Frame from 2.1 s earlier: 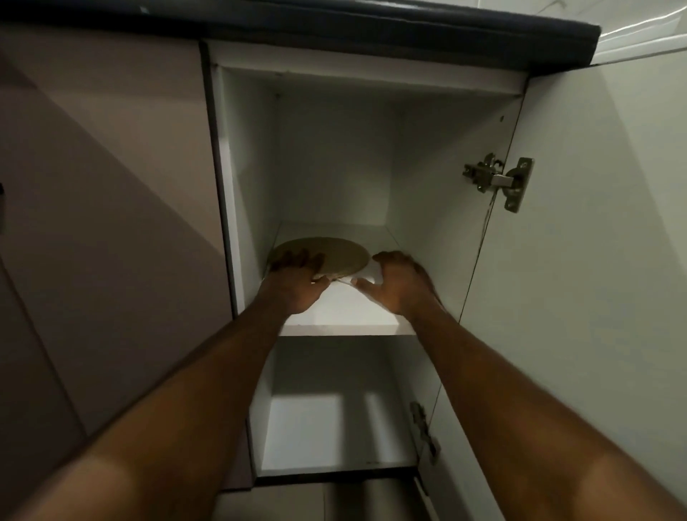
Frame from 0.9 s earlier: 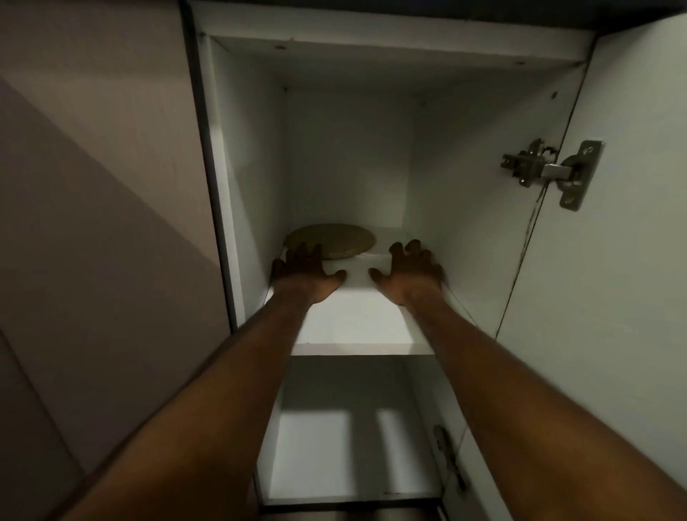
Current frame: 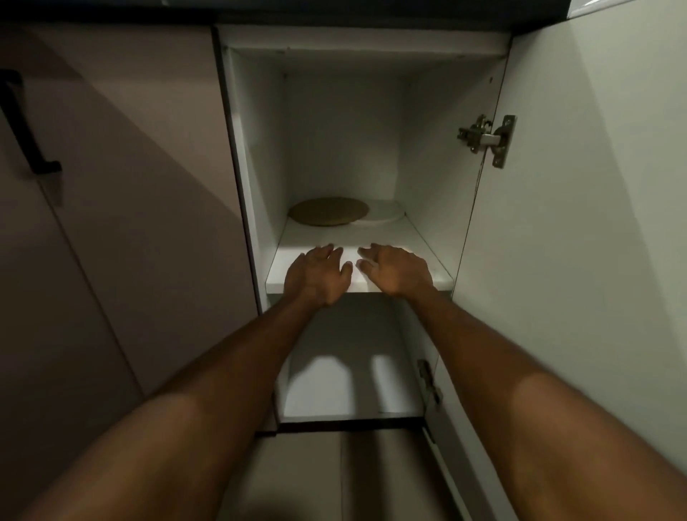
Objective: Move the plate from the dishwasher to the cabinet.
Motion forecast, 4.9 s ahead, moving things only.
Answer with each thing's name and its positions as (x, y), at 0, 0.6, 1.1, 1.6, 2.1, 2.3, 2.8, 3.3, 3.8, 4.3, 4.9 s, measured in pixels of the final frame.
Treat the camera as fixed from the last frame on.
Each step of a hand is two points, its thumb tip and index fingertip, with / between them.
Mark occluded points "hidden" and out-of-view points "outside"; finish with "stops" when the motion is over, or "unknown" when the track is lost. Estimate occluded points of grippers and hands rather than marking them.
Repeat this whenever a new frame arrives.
left hand: (348, 262)/(338, 247) (339, 313)/(325, 265) (324, 295)/(293, 236) (467, 466)/(380, 298) unknown
right hand: (361, 259)/(362, 249) (361, 300)/(379, 265) (351, 276)/(383, 237) (536, 413)/(535, 308) unknown

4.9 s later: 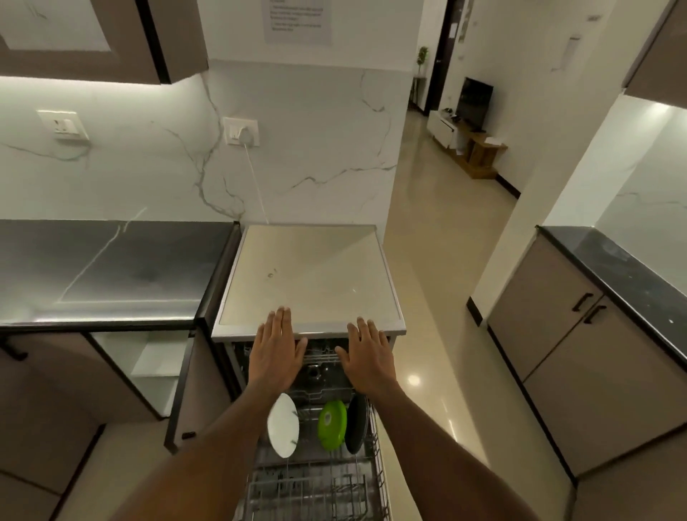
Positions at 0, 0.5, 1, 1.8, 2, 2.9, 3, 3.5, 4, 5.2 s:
white plate: (283, 425) (283, 425) (283, 425) (279, 423) (283, 406) (246, 373) (230, 370) (54, 420) outside (34, 403)
gray speckled plate: (356, 422) (356, 422) (356, 422) (357, 422) (358, 411) (309, 377) (297, 375) (162, 398) (37, 421) (98, 387)
left hand: (304, 337)/(284, 310) (299, 389)/(282, 364) (287, 416)/(275, 397) (276, 420)/(270, 426) (279, 414)/(279, 423) (216, 456)/(241, 408) (196, 457)/(224, 407) (23, 483)/(59, 445) outside (11, 401)/(15, 401)
right hand: (339, 346)/(353, 323) (346, 395)/(356, 375) (348, 421)/(357, 402) (362, 421)/(361, 420) (358, 415)/(361, 410) (299, 404)/(293, 362) (290, 403)/(280, 363) (166, 486)/(136, 429) (33, 498)/(3, 448) (87, 428)/(83, 390)

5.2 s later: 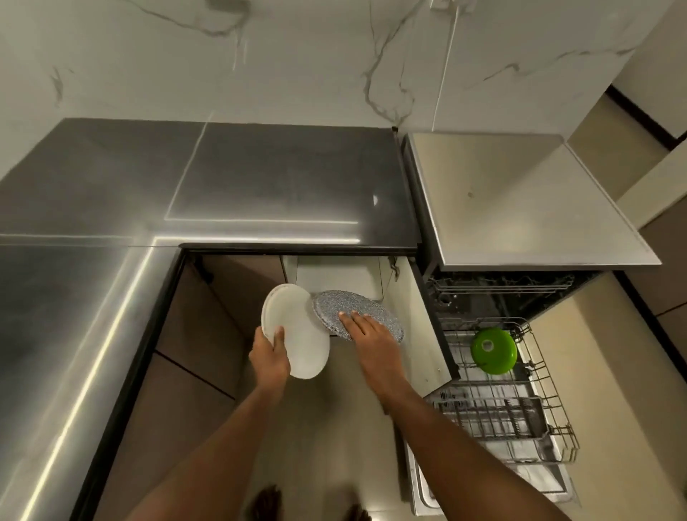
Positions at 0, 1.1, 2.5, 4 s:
white plate: (295, 331) (318, 286) (324, 276) (324, 276)
gray speckled plate: (357, 317) (351, 290) (356, 270) (356, 270)
left hand: (280, 329)/(274, 328) (318, 289)/(309, 286) (336, 304)/(322, 278) (626, 390)/(592, 331)
right hand: (363, 359)/(346, 319) (355, 309)/(343, 293) (338, 304)/(347, 280) outside

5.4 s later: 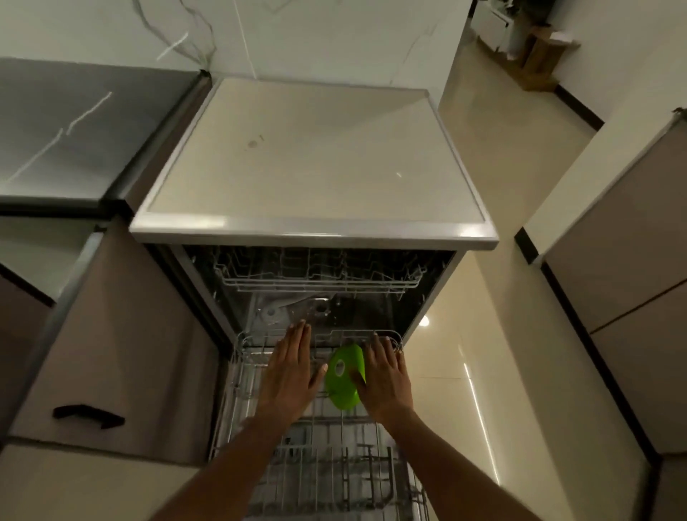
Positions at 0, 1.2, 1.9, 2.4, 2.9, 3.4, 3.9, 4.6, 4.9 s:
green plastic plate: (346, 376) (329, 340) (67, 306) outside outside (50, 353) (141, 340) (161, 332) (164, 329)
left hand: (326, 361)/(303, 325) (291, 310)/(281, 332) outside outside outside (22, 354)/(43, 351) (138, 362)/(125, 332) (161, 347)/(155, 329) (167, 342)/(158, 326)
right hand: (352, 366)/(365, 339) (337, 334)/(353, 317) (80, 284)/(166, 261) outside outside (73, 347)/(109, 341) (163, 337)/(166, 331) (158, 347)/(183, 330) (161, 342)/(189, 330)

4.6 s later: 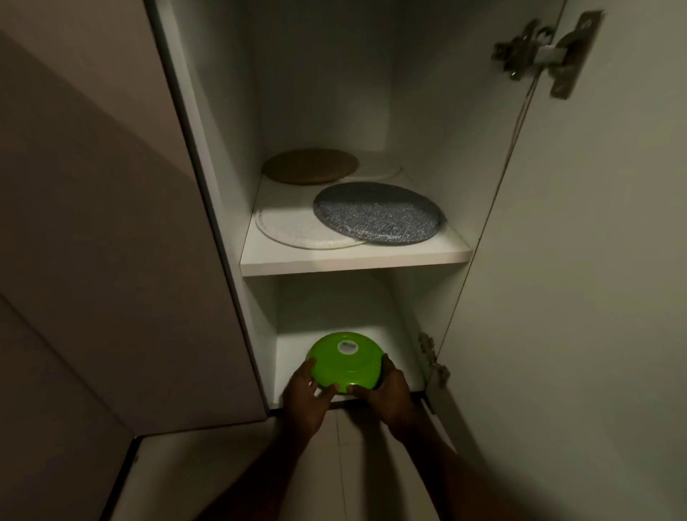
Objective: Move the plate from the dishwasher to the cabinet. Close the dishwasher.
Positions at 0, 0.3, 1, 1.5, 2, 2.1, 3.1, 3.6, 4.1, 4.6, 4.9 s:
green plastic plate: (346, 362) (341, 359) (336, 331) (334, 306) (332, 294) (336, 297) (336, 297) (336, 297) hidden hidden hidden
left hand: (334, 395)/(314, 366) (333, 388)/(309, 363) (332, 376)/(317, 351) (331, 367)/(321, 345) (331, 367)/(319, 344) (330, 366)/(319, 344) (330, 383)/(321, 348) (351, 473)/(323, 386) unknown
right hand: (344, 391)/(367, 359) (338, 383)/(365, 362) (337, 373)/(347, 341) (330, 343)/(338, 315) (327, 337)/(334, 323) (327, 344)/(333, 326) (348, 387)/(363, 359) (397, 424)/(414, 374) unknown

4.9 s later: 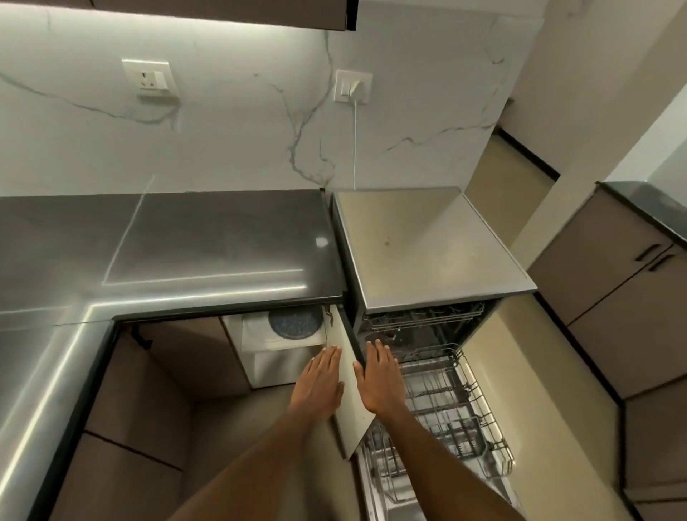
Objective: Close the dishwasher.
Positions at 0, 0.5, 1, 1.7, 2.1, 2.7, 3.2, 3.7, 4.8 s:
cabinet door with black handle: (349, 387) (349, 373) (312, 347) (288, 334) (274, 329) (279, 336) (287, 347) stops
left hand: (342, 380)/(337, 343) (340, 379)/(331, 353) (296, 383)/(294, 354) (226, 306)/(255, 337) (220, 276)/(234, 305) (236, 284)/(237, 308) (266, 328)/(266, 324) (339, 371)/(339, 338) (450, 436)/(442, 402)
right hand: (357, 360)/(372, 341) (354, 364)/(359, 368) (300, 358)/(299, 372) (259, 298)/(257, 318) (254, 279)/(254, 302) (252, 283)/(259, 306) (293, 307)/(297, 311) (377, 371)/(392, 347) (500, 455)/(512, 427)

